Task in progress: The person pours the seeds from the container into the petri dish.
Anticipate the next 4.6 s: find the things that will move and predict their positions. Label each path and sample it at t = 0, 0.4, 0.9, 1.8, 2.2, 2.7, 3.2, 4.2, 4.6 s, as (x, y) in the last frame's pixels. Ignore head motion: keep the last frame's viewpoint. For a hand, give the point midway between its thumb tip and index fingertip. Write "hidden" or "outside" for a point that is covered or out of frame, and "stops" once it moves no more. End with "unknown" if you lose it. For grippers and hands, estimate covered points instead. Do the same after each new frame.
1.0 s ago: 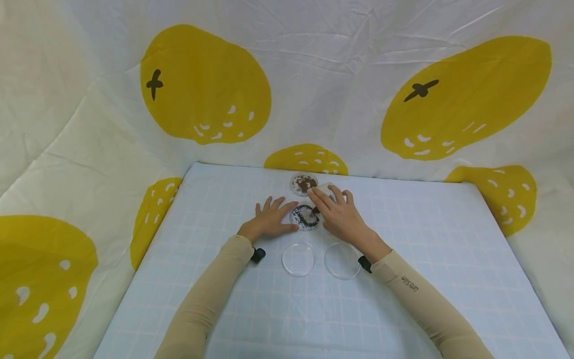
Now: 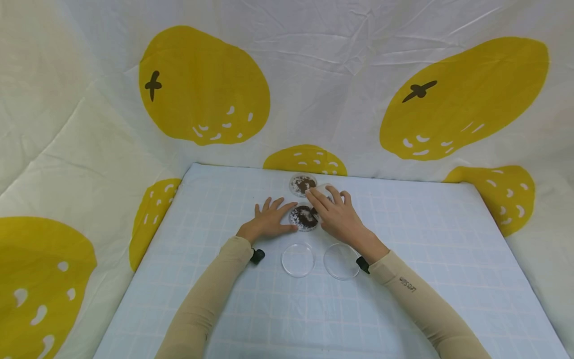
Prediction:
clear plastic seed container: (321, 200) (321, 200) (324, 203) (336, 201) (342, 199) (348, 197) (369, 196) (393, 201) (394, 202)
right hand: (315, 205) (315, 205) (319, 207) (342, 197) (350, 197) (357, 196) (377, 195) (399, 199) (399, 200)

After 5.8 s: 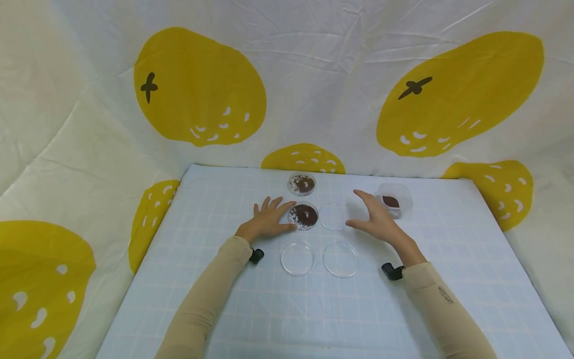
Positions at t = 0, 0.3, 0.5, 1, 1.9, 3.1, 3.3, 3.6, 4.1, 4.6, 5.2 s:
clear petri dish lid: (334, 216) (334, 216) (334, 216) (335, 217) (335, 216) (330, 208) (327, 206) (326, 207) (321, 207) (313, 209) (303, 212)
right hand: (351, 207) (344, 215) (343, 216) (341, 218) (340, 217) (326, 207) (323, 206) (324, 206) (318, 206) (309, 208) (299, 211)

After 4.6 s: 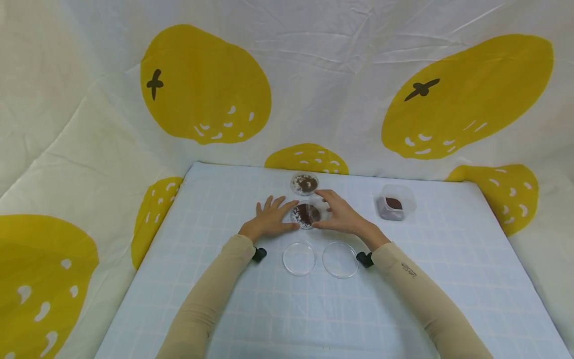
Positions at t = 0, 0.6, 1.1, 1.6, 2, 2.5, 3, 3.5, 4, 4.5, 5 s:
clear petri dish lid: (317, 209) (306, 212) stops
right hand: (312, 208) (302, 211) (300, 213) (299, 213) (301, 213) (319, 209) (347, 209) (393, 201) (404, 201) stops

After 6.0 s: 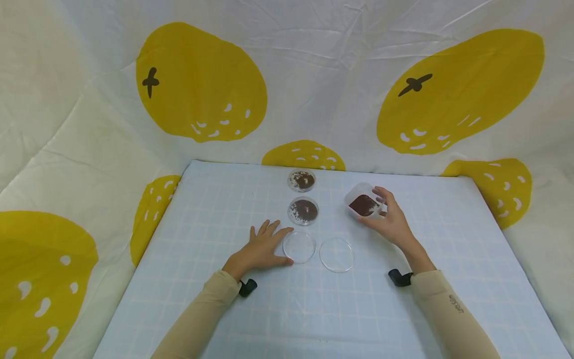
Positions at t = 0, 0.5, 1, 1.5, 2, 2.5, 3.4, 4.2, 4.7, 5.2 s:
clear plastic seed container: (364, 201) (351, 209) (339, 217) (331, 222) (325, 226) (321, 226) (317, 224) stops
right hand: (368, 203) (352, 211) (341, 220) (330, 227) (323, 231) (318, 234) (314, 235) stops

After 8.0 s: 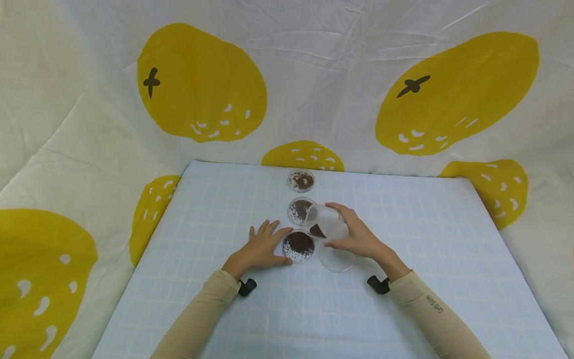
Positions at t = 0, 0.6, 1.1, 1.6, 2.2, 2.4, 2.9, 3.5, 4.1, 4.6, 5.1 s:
clear plastic seed container: (324, 222) (333, 212) (339, 207) (349, 201) (370, 196) (375, 195) (384, 196) stops
right hand: (325, 225) (339, 214) (348, 210) (357, 204) (373, 198) (380, 197) (390, 199) (393, 194) (378, 194) (359, 209) (343, 231)

